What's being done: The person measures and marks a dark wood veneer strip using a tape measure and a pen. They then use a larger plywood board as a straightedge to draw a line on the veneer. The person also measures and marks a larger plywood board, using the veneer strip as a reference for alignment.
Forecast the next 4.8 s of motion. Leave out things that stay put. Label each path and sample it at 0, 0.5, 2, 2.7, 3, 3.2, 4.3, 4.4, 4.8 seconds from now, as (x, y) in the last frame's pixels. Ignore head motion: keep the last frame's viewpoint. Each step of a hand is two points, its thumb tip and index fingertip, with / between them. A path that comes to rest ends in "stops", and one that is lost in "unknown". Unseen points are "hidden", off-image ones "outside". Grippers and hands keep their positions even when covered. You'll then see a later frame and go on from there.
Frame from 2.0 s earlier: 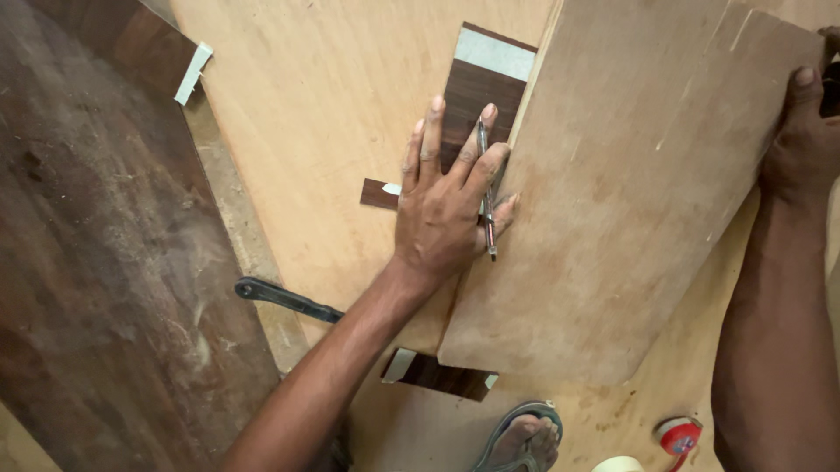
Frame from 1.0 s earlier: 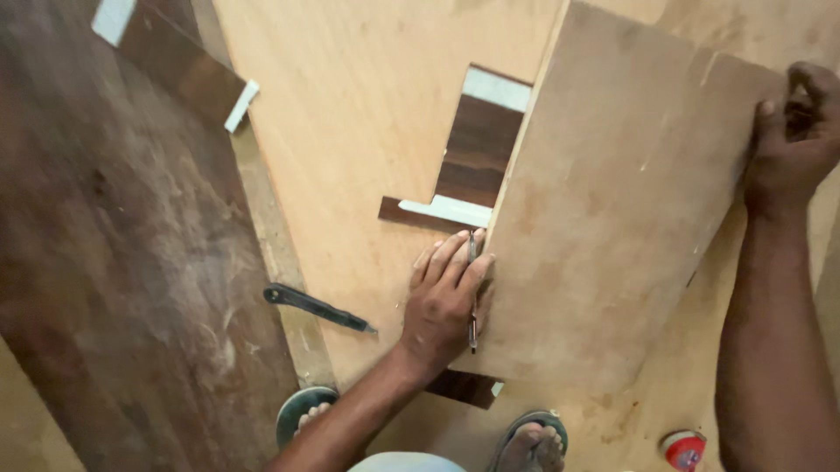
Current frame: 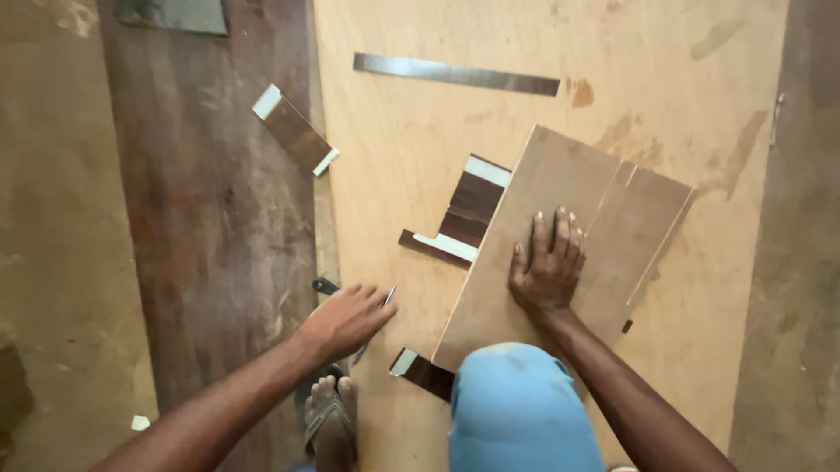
small brown plywood board: (562, 262) (566, 269) (562, 283) (572, 274) stops
silver pen: (375, 324) (369, 307) hidden (439, 26) (437, 19) (439, 19) (437, 12) (437, 12) (433, 6)
black utility knife: (327, 287) (290, 333) (331, 277) stops
left hand: (373, 320)/(388, 304) (357, 332)/(367, 319) (492, 321)/(497, 296) (433, 22)/outside (433, 21)/outside (432, 20)/outside (433, 12)/outside (433, 12)/outside (431, 5)/outside
right hand: (519, 246)/(539, 215) (517, 248)/(535, 216) (558, 147)/(580, 107) (565, 141)/(585, 107) (585, 42)/outside outside outside stops

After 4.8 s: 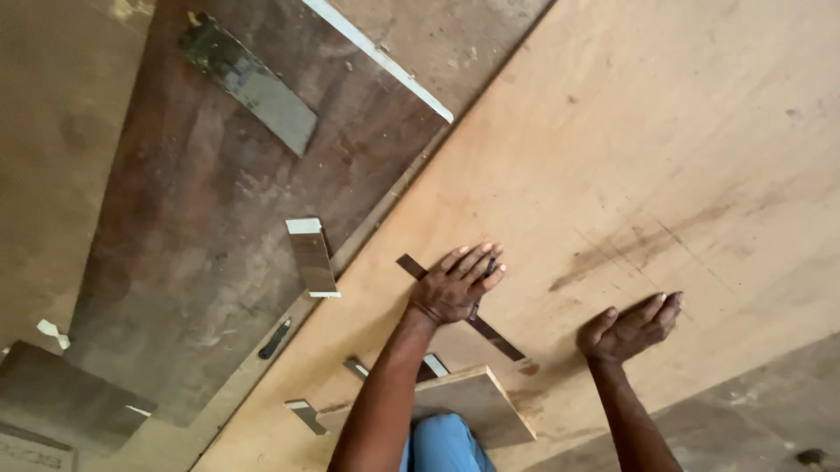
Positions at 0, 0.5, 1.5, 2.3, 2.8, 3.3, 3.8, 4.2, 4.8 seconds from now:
small brown plywood board: (444, 409) (444, 409) (444, 409) (430, 395) (435, 394) (438, 402) stops
silver pen: (483, 288) (481, 286) hidden (335, 421) stops
black utility knife: (274, 340) (274, 340) (274, 340) (274, 340) (280, 343) (283, 355) (284, 337) (337, 412) (488, 395)
left hand: (483, 281)/(501, 266) (476, 282)/(497, 264) (381, 366)/(358, 363) (330, 419)/(313, 412) (330, 414)/(315, 405) stops
right hand: (615, 305)/(666, 292) (606, 305)/(658, 291) (634, 292)/(681, 286) (566, 329)/(596, 321) (304, 342)/(290, 338) (288, 351)/(275, 355) (287, 332)/(279, 328) (340, 406)/(328, 406) (503, 398)/(495, 375)

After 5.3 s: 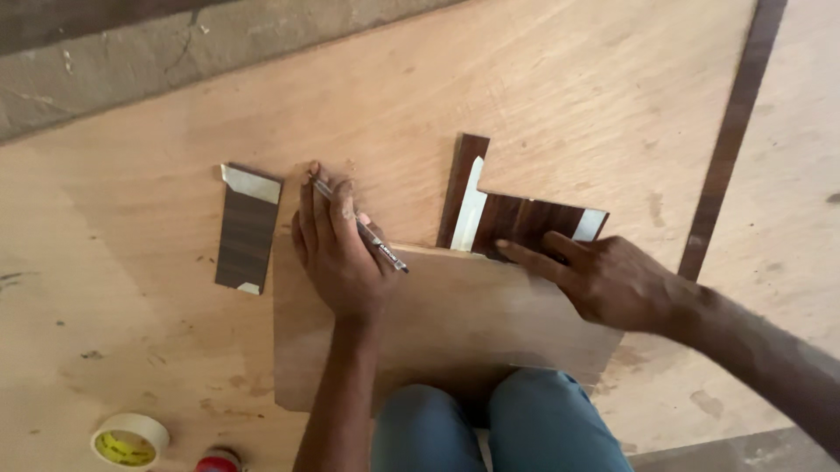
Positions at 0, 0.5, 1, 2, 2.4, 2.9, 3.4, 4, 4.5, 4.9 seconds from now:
black utility knife: (541, 257) (532, 256) (529, 254) (529, 260) (528, 255) (528, 253) (554, 262) (646, 279) (534, 251) (528, 252)
right hand: (570, 279)/(506, 239) (553, 274)/(488, 248) (549, 273)/(487, 246) (546, 274)/(477, 244) (553, 268)/(480, 245) (554, 265)/(480, 244) (586, 284)/(508, 242) (663, 306)/(577, 257) (556, 268)/(490, 241) (557, 269)/(477, 241)

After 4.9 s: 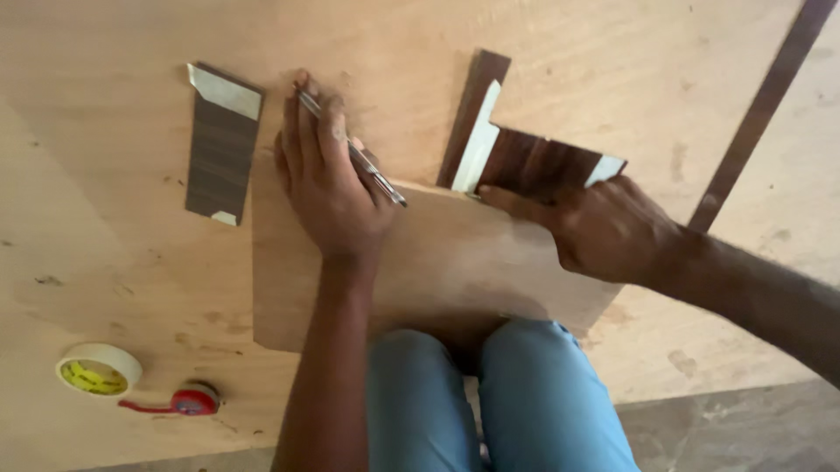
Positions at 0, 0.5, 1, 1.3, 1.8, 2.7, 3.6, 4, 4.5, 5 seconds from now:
black utility knife: (535, 202) (643, 232) (536, 199) (534, 196) (532, 201) (547, 206) (574, 213) (646, 243) (536, 204) (535, 198)
right hand: (564, 222)/(482, 185) (678, 258)/(594, 198) (548, 212)/(482, 187) (554, 215)/(482, 185) (555, 230)/(484, 180) (547, 226)/(491, 188) (606, 235)/(532, 180) (641, 274)/(589, 206) (553, 224)/(488, 196) (563, 227)/(484, 188)

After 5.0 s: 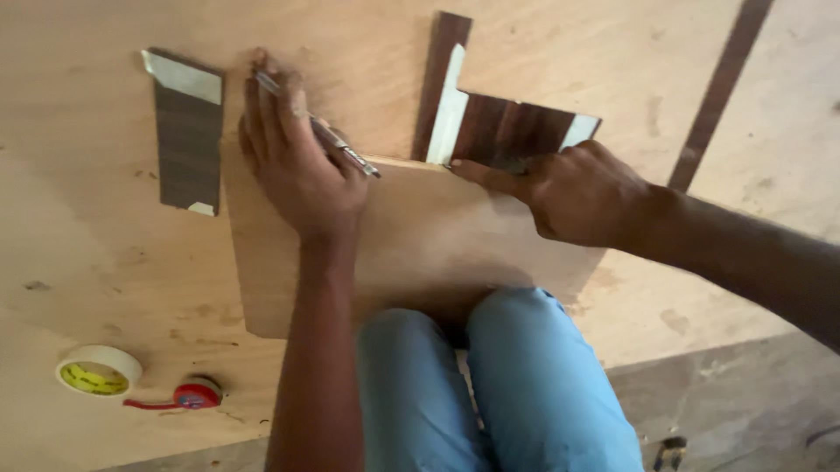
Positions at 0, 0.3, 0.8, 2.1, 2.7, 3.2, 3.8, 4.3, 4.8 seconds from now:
small brown plywood board: (413, 243) (408, 253) (409, 253) (413, 245) (412, 253) (404, 249) (411, 246) (416, 248) (409, 259)
silver pen: (320, 127) (309, 139) (316, 131) (319, 125) (318, 138) (316, 127) stops
black utility knife: (512, 169) (629, 200) (507, 168) (505, 168) (598, 194) (554, 184) (511, 167) (515, 165) (639, 194)
right hand: (543, 196)/(461, 162) (670, 218)/(580, 178) (536, 188)/(446, 160) (532, 188)/(445, 157) (640, 213)/(550, 172) (569, 211)/(495, 165) (521, 182)/(455, 161) (546, 195)/(460, 154) (675, 212)/(586, 171)

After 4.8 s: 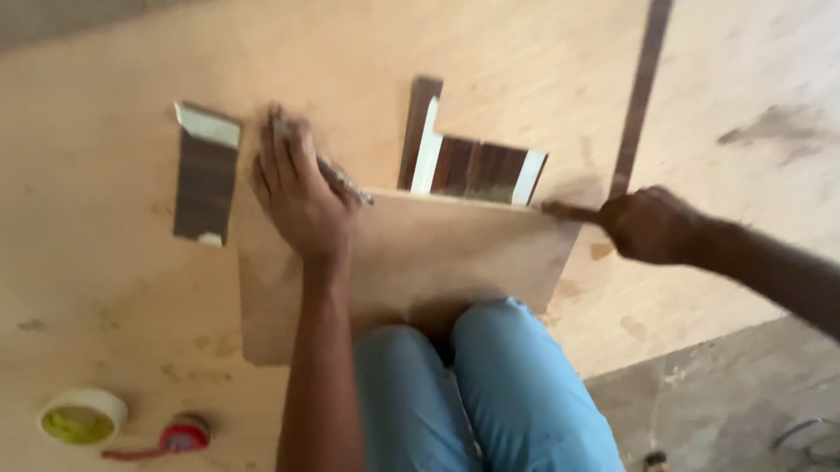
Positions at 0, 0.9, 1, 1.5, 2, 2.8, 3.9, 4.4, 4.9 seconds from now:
small brown plywood board: (404, 273) (424, 284) (423, 283) (414, 305) (409, 307) (428, 307) (422, 325) (419, 334) (413, 341)
silver pen: (325, 167) (357, 298) (357, 295) (356, 304) (357, 303) (295, 339) (252, 411) (255, 434) (261, 449)
black utility knife: (591, 215) (670, 203) (671, 200) (663, 201) (669, 210) stops
left hand: (321, 154)/(303, 115) (348, 279)/(330, 248) (348, 276)/(330, 246) (345, 290)/(327, 264) (345, 292)/(330, 267) (284, 327)/(244, 321) (264, 386)/(232, 384) (263, 404)/(238, 406) (265, 419)/(246, 424)
right hand: (620, 227)/(545, 198) (657, 238)/(698, 219) (656, 237)/(700, 217) (647, 246)/(685, 223) (668, 445)/(682, 420) (566, 257)/(599, 218) (553, 304)/(572, 254) (554, 319)/(580, 271) (546, 324)/(561, 276)

